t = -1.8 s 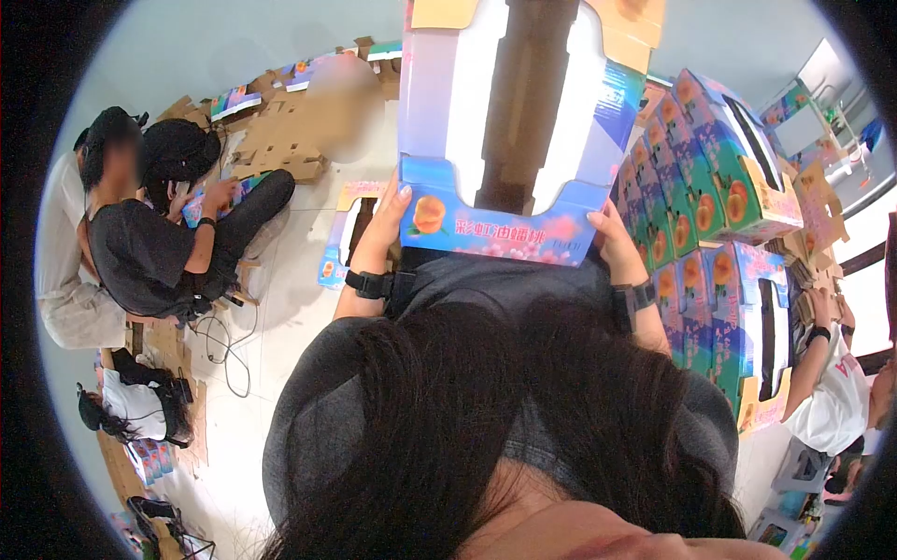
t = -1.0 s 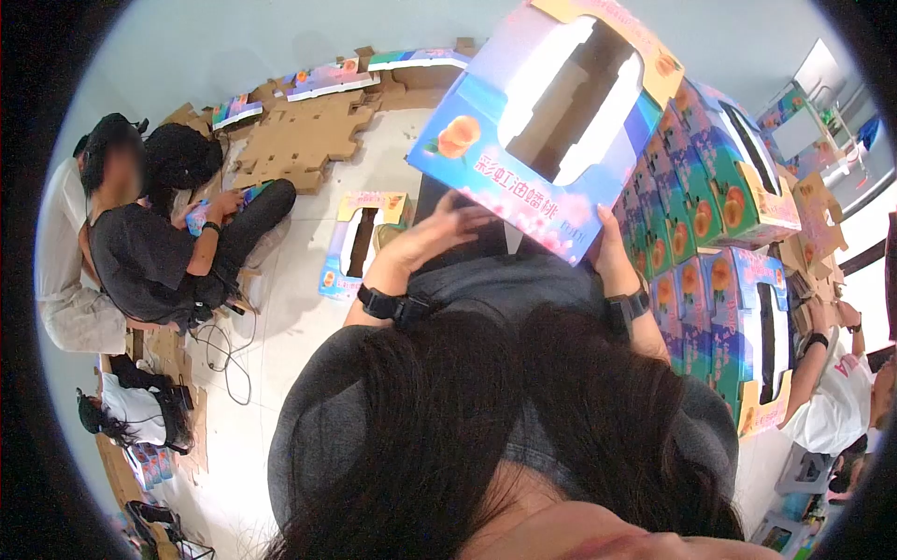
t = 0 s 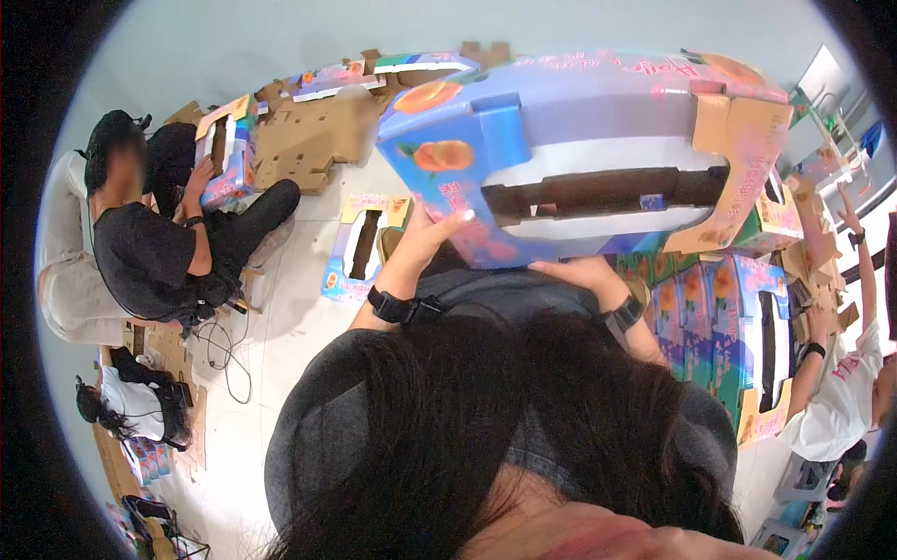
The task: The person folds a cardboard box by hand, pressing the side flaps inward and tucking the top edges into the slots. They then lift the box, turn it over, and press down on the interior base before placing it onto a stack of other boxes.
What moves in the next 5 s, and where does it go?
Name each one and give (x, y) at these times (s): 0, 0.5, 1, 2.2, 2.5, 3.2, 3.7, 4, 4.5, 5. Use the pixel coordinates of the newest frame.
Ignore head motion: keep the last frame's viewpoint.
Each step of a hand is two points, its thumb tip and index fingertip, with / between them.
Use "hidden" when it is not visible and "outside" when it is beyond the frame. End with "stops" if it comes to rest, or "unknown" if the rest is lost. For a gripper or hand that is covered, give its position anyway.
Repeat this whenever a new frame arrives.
colorful peach-print cardboard box: (586, 161) (585, 152) (603, 174) (555, 173) (560, 170) (736, 170) (776, 351) (769, 361) (748, 332) (754, 337)
left hand: (470, 217)/(457, 180) (490, 218)/(471, 177) (497, 242)/(476, 179) (364, 161)/(393, 159) (401, 171)/(413, 159) (393, 170)/(410, 161) (421, 189)/(412, 170) (426, 194)/(418, 172) (431, 200)/(423, 177) (366, 191)/(360, 171)
right hand: (531, 268)/(536, 227) (540, 259)/(541, 231) (658, 260)/(658, 231) (573, 270)/(587, 190) (567, 267)/(576, 192) (721, 296)/(777, 242) (766, 421)/(803, 379) (761, 411)/(792, 382) (729, 364)/(760, 333) (642, 308)/(633, 278)

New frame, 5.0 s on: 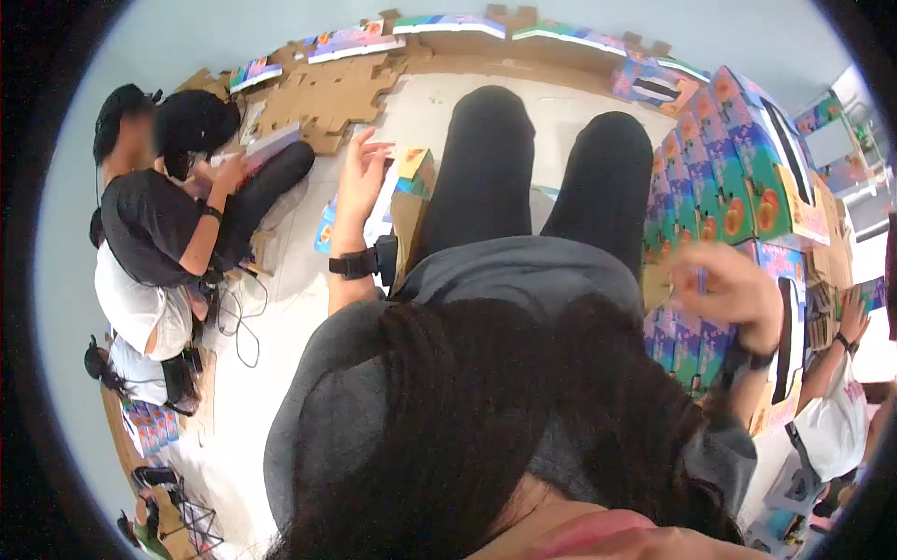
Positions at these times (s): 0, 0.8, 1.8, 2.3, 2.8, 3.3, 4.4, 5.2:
colorful peach-print cardboard box: (381, 203) (381, 203) (432, 74) outside (599, 52) (591, 118) (576, 142) (585, 142)
left hand: (382, 152)/(375, 131) (397, 241)/(369, 211) (412, 196)/(380, 176) (445, 97)/(412, 34) (502, 185)/(502, 95) (580, 234)/(602, 152) (582, 246)/(595, 196) (572, 247)/(604, 216)
right hand: (674, 300)/(666, 265) (538, 210)/(544, 210) (543, 200)/(547, 196) (570, 149)/(608, 153) (662, 230)/(712, 223) (606, 169)/(626, 166) (702, 106)/(706, 94) (742, 169)/(742, 140)

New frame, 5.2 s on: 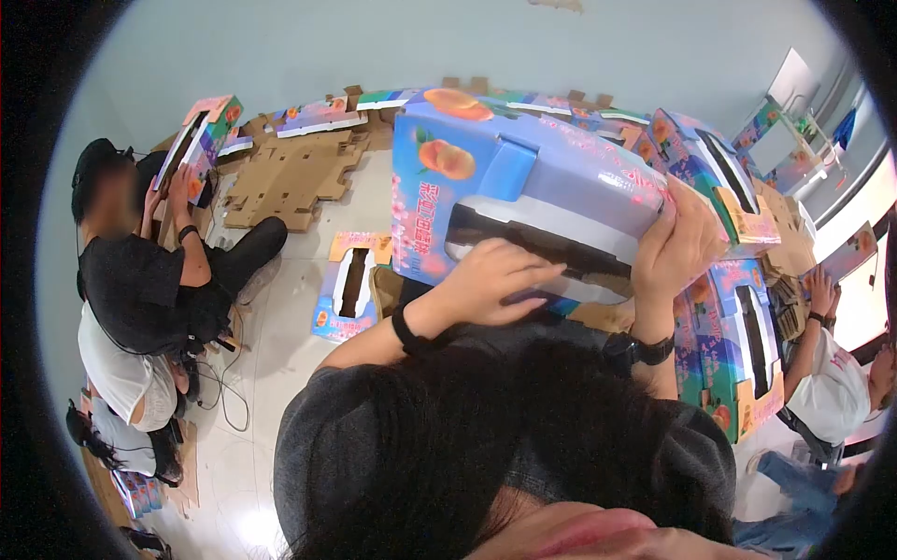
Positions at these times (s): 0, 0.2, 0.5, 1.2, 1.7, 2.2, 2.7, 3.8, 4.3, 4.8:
colorful peach-print cardboard box: (540, 210) (534, 214) (533, 229) (535, 227) (557, 205) (554, 206) (546, 210) (527, 195) (522, 184) (525, 187)
left hand: (538, 302)/(561, 271) (534, 337)/(568, 307) (538, 282)/(565, 290) (489, 216)/(507, 194) (510, 168)/(526, 146) (504, 177)/(524, 151) (497, 196)/(520, 167) (538, 249)/(544, 218) (540, 208)/(530, 198) (533, 210)/(527, 205)
right hand: (671, 208)/(669, 184) (666, 210)/(666, 185) (659, 224)/(663, 198) (642, 236)/(659, 200) (629, 228)/(669, 201) (632, 231)/(668, 206) (605, 241)/(666, 214) (563, 164)/(598, 111) (555, 179)/(580, 127) (545, 226)/(567, 194)

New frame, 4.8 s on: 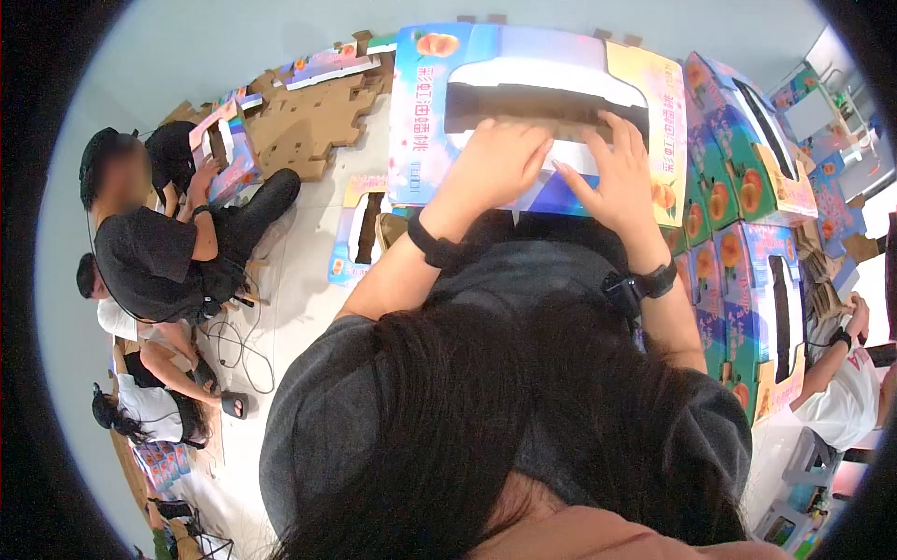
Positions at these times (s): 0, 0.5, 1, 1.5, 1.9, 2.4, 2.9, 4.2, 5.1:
colorful peach-print cardboard box: (538, 122) (539, 125) (537, 124) (543, 123) (536, 125) (539, 135) (544, 110) (663, 8) (563, 97)
left hand: (547, 149)/(541, 143) (546, 159)/(540, 148) (545, 163)/(541, 150) (479, 139)/(464, 94) (374, 129)/(367, 115) (392, 174)/(377, 127) (430, 201)/(386, 120) (436, 170)/(376, 100) (490, 185)/(491, 159)
right hand: (561, 167)/(587, 131) (560, 172)/(590, 153) (561, 176)/(591, 160) (567, 171)/(596, 160) (566, 177)/(594, 165) (599, 185)/(614, 170) (602, 155)/(616, 138) (628, 90)/(691, 25) (554, 196)/(544, 130)

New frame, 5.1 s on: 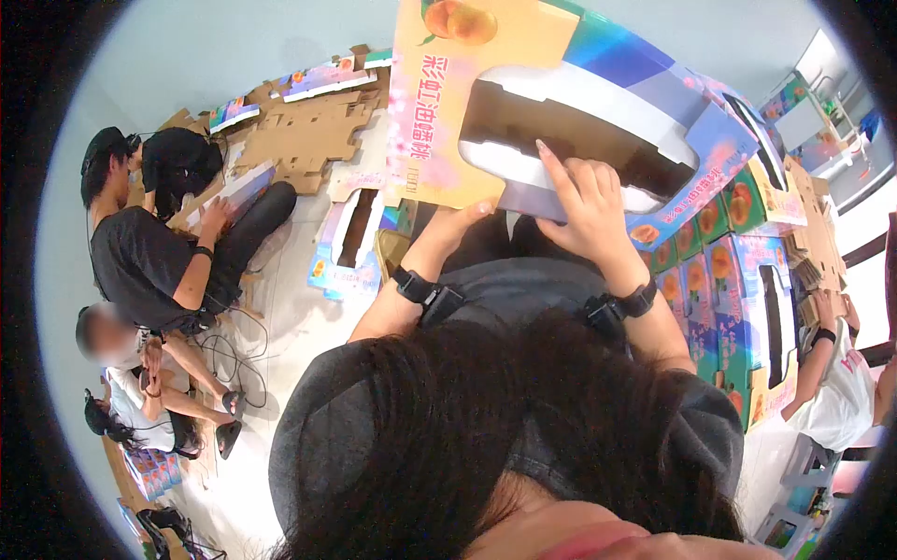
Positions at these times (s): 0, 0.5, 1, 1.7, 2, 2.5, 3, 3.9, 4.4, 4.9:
colorful peach-print cardboard box: (561, 119) (555, 121) (557, 121) (545, 138) (544, 163) (750, 99) (769, 129) (747, 159) stops
left hand: (488, 203)/(488, 178) (482, 196)/(485, 175) (486, 197)/(486, 179) (471, 159)/(462, 125) (468, 168)/(457, 126) (441, 194)/(392, 147) (406, 190)/(386, 160) (400, 202)/(393, 178) (356, 237)/(354, 230) (385, 272)/(354, 243)
right hand: (550, 214)/(542, 150) (534, 219)/(533, 141) (657, 163)/(615, 134) (693, 113)/(635, 97) (659, 169)/(622, 153) (758, 110)/(776, 84) (757, 159)/(770, 126) (618, 150)/(628, 114) (557, 147)/(562, 133) (575, 138)/(570, 133)

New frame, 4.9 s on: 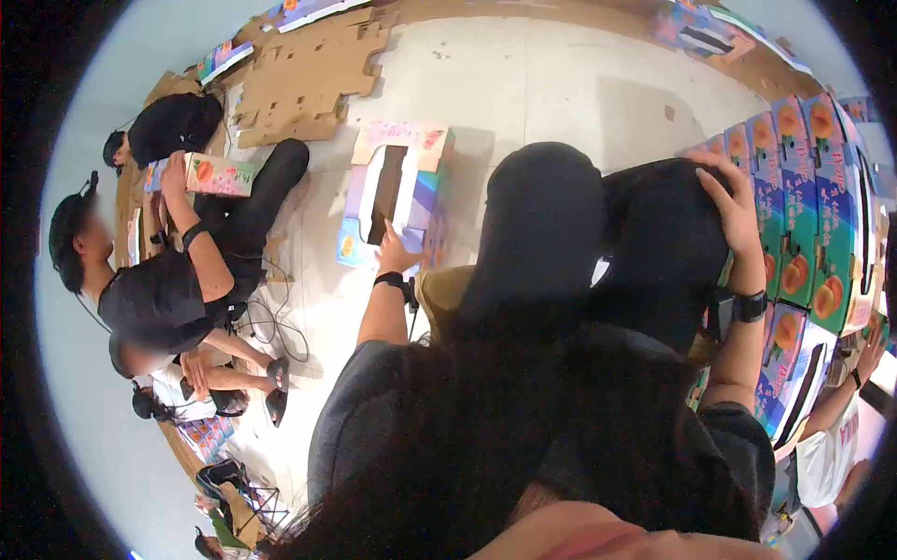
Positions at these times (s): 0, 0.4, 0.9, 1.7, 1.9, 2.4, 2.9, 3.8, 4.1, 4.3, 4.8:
colorful peach-print cardboard box: (395, 193) (393, 192) (388, 122) (674, 215) (675, 187) (686, 189) (681, 288) (683, 335) (686, 336) (680, 350) (674, 358)
left hand: (425, 252)/(384, 217) (427, 243)/(385, 223) (420, 199)/(363, 182) (520, 321)/(510, 318) (540, 344)/(558, 327) (650, 320)/(653, 284) (633, 391)/(641, 354) (541, 476)/(632, 392) (540, 464)/(622, 382) (539, 466)/(617, 395) (520, 460)/(601, 382)
right hand: (699, 176)/(691, 159) (698, 171)/(689, 156) (704, 185)/(705, 163) (723, 377)/(766, 360) (715, 296)/(750, 271) (694, 322)/(748, 296) unknown

